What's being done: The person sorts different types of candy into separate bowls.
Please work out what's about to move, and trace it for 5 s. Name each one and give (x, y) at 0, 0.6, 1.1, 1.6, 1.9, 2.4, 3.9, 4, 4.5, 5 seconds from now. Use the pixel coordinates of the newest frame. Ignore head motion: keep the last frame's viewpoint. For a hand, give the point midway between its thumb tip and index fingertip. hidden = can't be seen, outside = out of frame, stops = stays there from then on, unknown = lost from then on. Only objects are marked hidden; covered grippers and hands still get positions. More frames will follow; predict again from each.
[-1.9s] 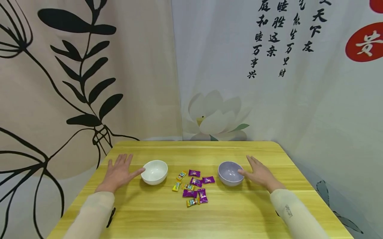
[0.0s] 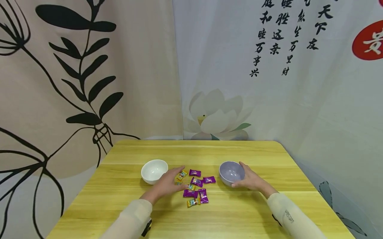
purple wrapped candy: (190, 194) (190, 194) (190, 194) (191, 193) (191, 194) (193, 187) (235, 180) stops
left hand: (183, 175) (185, 187) (187, 193) (187, 194) (186, 195) (188, 188) (225, 167) (223, 166) (212, 166) (206, 173)

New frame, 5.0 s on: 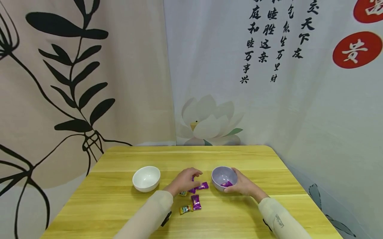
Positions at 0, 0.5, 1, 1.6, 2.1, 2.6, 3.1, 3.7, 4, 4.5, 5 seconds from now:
purple wrapped candy: (196, 202) (196, 202) (196, 202) (198, 200) (199, 200) (200, 192) (203, 179) (211, 170) (215, 170) (222, 181) (222, 181)
left hand: (198, 178) (192, 191) (194, 197) (195, 199) (193, 201) (195, 193) (199, 180) (207, 171) (212, 171) (216, 173) (203, 171)

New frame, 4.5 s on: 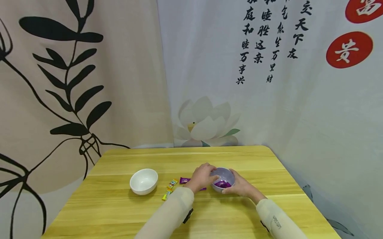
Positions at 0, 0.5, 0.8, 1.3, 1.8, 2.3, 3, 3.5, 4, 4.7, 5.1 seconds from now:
purple wrapped candy: (188, 191) (188, 191) (188, 191) (188, 191) (188, 191) (188, 191) (188, 191) (188, 191) (188, 187) (192, 179) (201, 175)
left hand: (214, 174) (201, 172) (193, 172) (183, 179) (182, 185) (183, 188) (184, 190) (184, 191) (183, 188) (187, 180) (196, 176)

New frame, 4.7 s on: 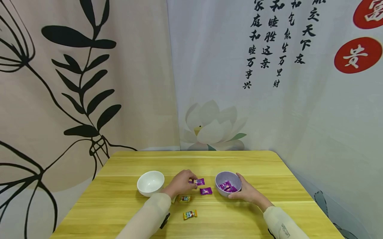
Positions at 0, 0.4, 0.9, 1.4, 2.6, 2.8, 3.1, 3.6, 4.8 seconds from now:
purple wrapped candy: (199, 182) (207, 177) (218, 174) (223, 188) (223, 188) (223, 188) (223, 188) (223, 188) hidden
purple wrapped candy: (206, 191) (206, 191) (206, 191) (206, 191) (206, 191) (206, 191) (206, 191) (206, 190) (203, 180)
left hand: (194, 183) (202, 179) (214, 175) (221, 176) (201, 185) (202, 188) (202, 188) (201, 191) (199, 182)

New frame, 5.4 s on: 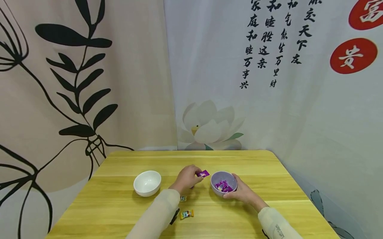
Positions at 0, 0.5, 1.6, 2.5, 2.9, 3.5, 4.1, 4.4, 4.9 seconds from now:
purple wrapped candy: (203, 174) (210, 171) (219, 185) (219, 185) hidden hidden hidden hidden hidden
left hand: (199, 176) (206, 173) (209, 171) (188, 173) (186, 178) (185, 181) (185, 185) (185, 185) (187, 181)

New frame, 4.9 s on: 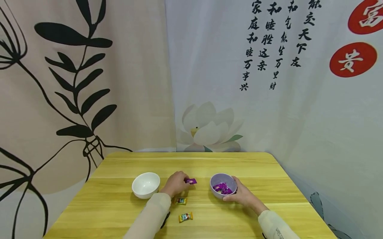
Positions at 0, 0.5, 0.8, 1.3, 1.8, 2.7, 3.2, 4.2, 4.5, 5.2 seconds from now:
purple wrapped candy: (191, 181) (195, 176) (200, 174) (213, 174) (223, 187) hidden hidden hidden hidden hidden
left hand: (186, 183) (190, 178) (195, 176) (209, 176) (217, 177) (184, 170) (156, 169) (140, 183) stops
right hand: (224, 186) (224, 186) (224, 186) (224, 186) (224, 186) (224, 187) (224, 187) (225, 187) (225, 186) (213, 170)

